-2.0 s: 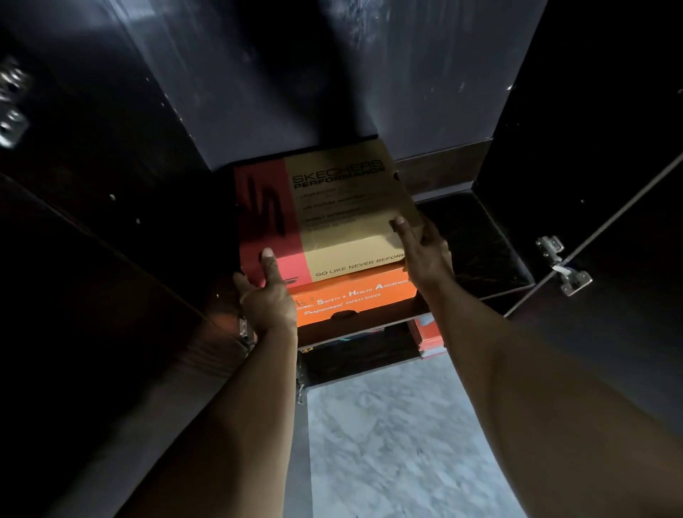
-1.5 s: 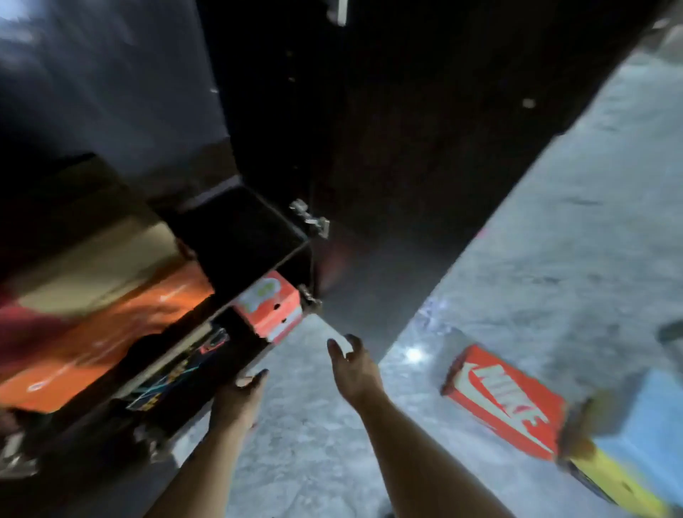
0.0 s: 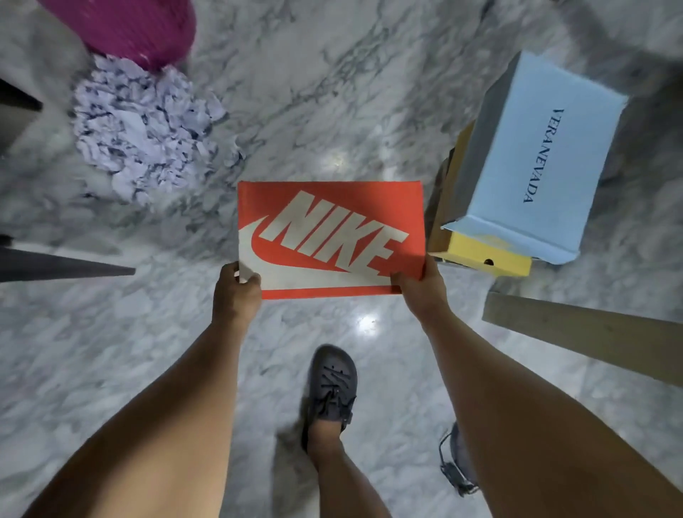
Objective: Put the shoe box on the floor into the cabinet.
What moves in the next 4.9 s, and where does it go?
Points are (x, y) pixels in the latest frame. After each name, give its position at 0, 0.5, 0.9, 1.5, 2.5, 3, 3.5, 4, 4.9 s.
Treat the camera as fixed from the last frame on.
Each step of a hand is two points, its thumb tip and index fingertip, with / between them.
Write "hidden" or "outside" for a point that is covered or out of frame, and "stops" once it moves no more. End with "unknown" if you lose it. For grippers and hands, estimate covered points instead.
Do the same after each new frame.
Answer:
red Nike shoe box: (332, 238) outside hidden hidden hidden hidden hidden hidden hidden
light blue Veranevada shoe box: (539, 158) (539, 158) (539, 158) (539, 158) (539, 158) (539, 158) (539, 158) (496, 180) outside
left hand: (256, 274)/(246, 266) outside unknown
right hand: (394, 271)/(406, 255) outside/(193, 465) unknown

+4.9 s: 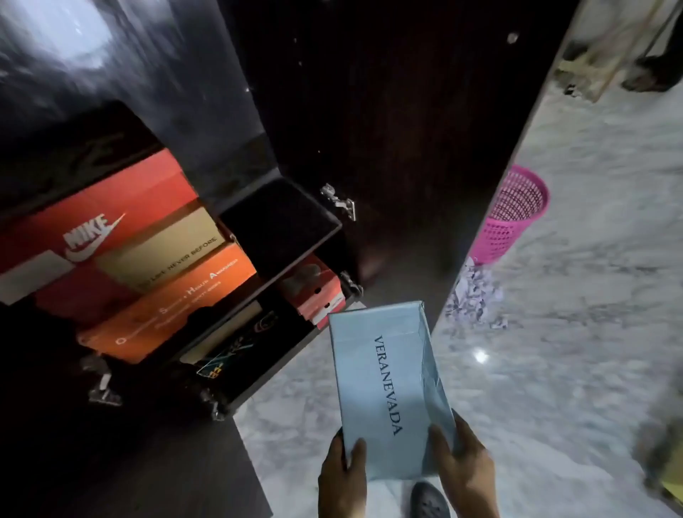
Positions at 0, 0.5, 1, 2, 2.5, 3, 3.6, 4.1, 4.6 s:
light blue Veranevada shoe box: (388, 387) (280, 213) (267, 203) hidden hidden hidden (294, 238) stops
yellow Lace Lynelle shoe box: (668, 465) (668, 465) (668, 465) (668, 465) outside outside (457, 411) (316, 254) (264, 187)
left hand: (370, 438)/(359, 426) (287, 264)/(272, 256) (276, 237)/(254, 236) (673, 445)/(656, 431) outside outside (436, 436)/(403, 430) (274, 284)/(286, 300) (277, 205)/(244, 207)
right hand: (431, 426)/(438, 409) (324, 229)/(341, 222) (310, 211)/(324, 209) outside outside outside (499, 489)/(512, 444) (337, 281)/(355, 252) (289, 193)/(307, 166)

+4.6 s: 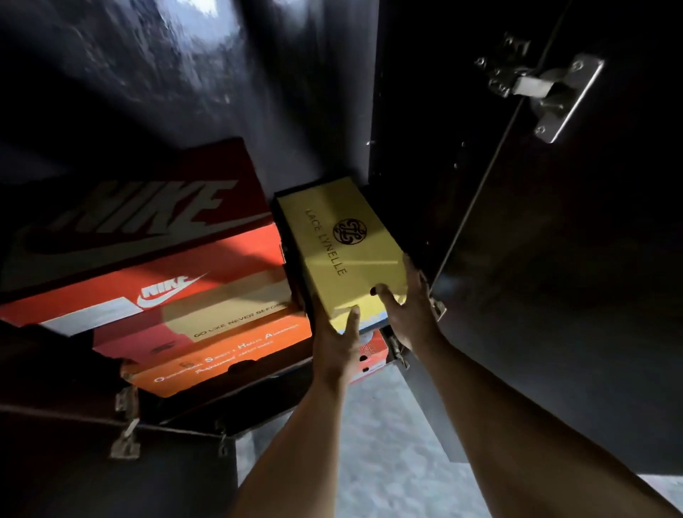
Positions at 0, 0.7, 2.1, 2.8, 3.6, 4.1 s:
yellow Lace Lynelle shoe box: (344, 246) (326, 248) stops
black Skechers GoWalk shoe box: outside outside outside outside (390, 317) (345, 195)
left hand: (360, 305)/(321, 286) (411, 432)/(391, 421) outside outside (376, 409)/(363, 380) (330, 240)/(331, 260)
right hand: (376, 286)/(404, 256) (452, 393)/(448, 396) outside outside (426, 393)/(435, 352) (370, 224)/(397, 207)

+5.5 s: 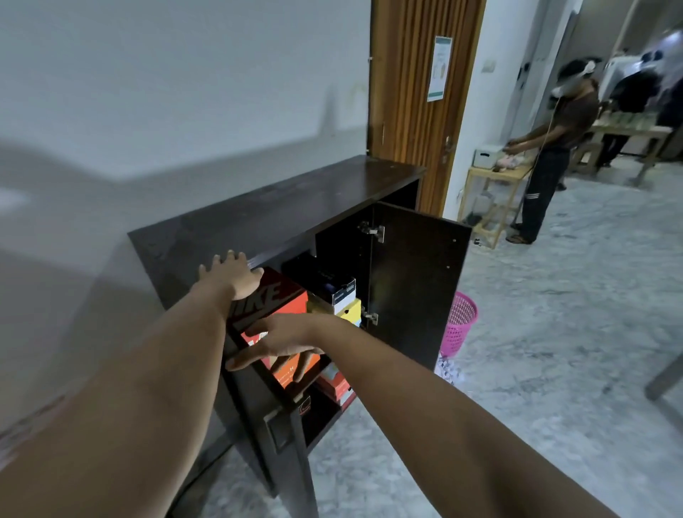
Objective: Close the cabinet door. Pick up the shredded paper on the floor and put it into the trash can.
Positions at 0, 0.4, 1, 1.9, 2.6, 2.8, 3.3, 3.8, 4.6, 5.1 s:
dark left cabinet door: (272, 427) (285, 422) (285, 373) (283, 340) stops
dark right cabinet door: (414, 283) (414, 283) (414, 283) (414, 283) (396, 309) (370, 305) (357, 300) (349, 302) (343, 271) (343, 271)
left hand: (259, 269)/(239, 253) (256, 265)/(237, 253) (256, 263)/(240, 250) (308, 235)/(292, 217) (307, 238)/(295, 217) (306, 238)/(295, 217) (306, 237)/(295, 216) (307, 237)/(296, 217) (426, 260)/(423, 245) (465, 299)/(458, 289)
right hand: (233, 364)/(247, 340) (292, 370)/(281, 358) (319, 280)/(358, 277) (345, 237)/(350, 234) (408, 238)/(414, 247) (374, 261)/(370, 261) (340, 266)/(334, 250) (320, 256)/(320, 246) (450, 287)/(466, 266) (499, 306)/(507, 301)

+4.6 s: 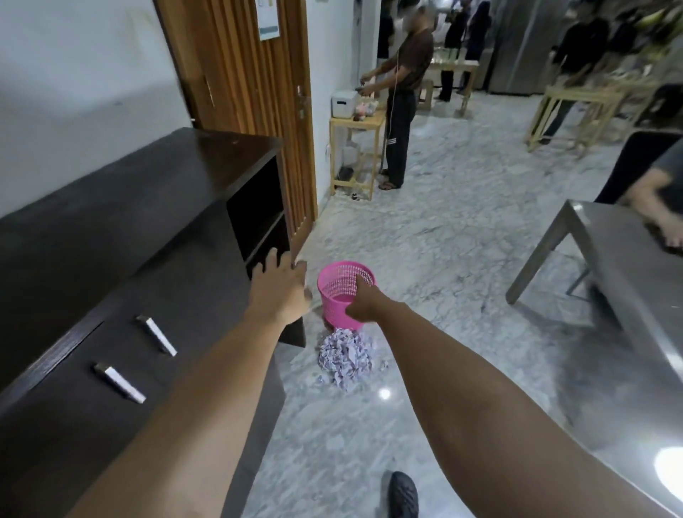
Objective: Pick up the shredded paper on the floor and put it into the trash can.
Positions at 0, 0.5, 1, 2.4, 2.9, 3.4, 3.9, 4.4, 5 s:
bunch of shredded white paper: (346, 358) (346, 358) (346, 358) (356, 360) (365, 349) (358, 300) (347, 317) stops
left hand: (309, 292)/(300, 265) (367, 306)/(356, 292) (348, 338)/(343, 330) (348, 356)/(350, 353) (358, 346)/(360, 343) (345, 305)/(345, 296) (342, 293)/(341, 281) (350, 345)/(348, 337) (346, 375)/(347, 360)
right hand: (349, 311)/(360, 273) (403, 300)/(408, 287) (379, 325)/(384, 321) (366, 356)/(367, 349) (370, 341)/(375, 341) (365, 298)/(368, 300) (348, 285)/(353, 278) (376, 325)/(377, 323) (359, 373)/(360, 361)

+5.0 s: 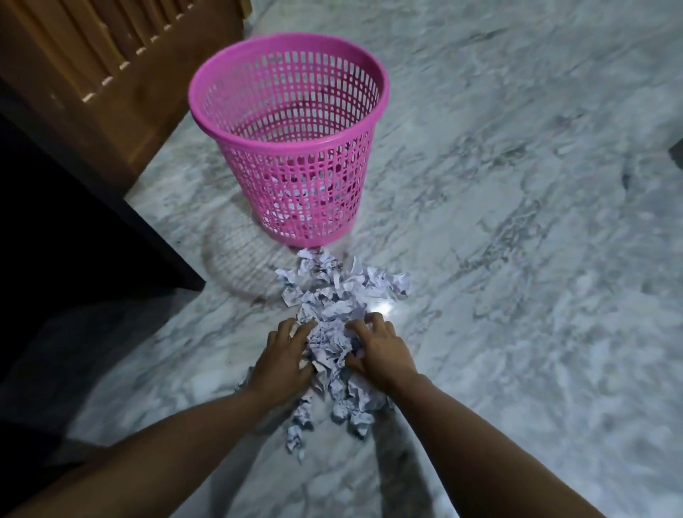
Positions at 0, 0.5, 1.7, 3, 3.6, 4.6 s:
bunch of shredded white paper: (329, 347) (345, 337) outside (307, 189) stops
bunch of shredded white paper: (336, 283) (336, 283) (336, 283) (334, 279) (341, 305) outside
left hand: (311, 366)/(314, 323) (315, 346)/(317, 340) (262, 21)/outside (324, 279)/(327, 259) (311, 299)/(312, 298) outside
right hand: (346, 359)/(348, 323) (377, 334)/(375, 321) outside (330, 305)/(341, 269) (343, 314)/(353, 302) outside

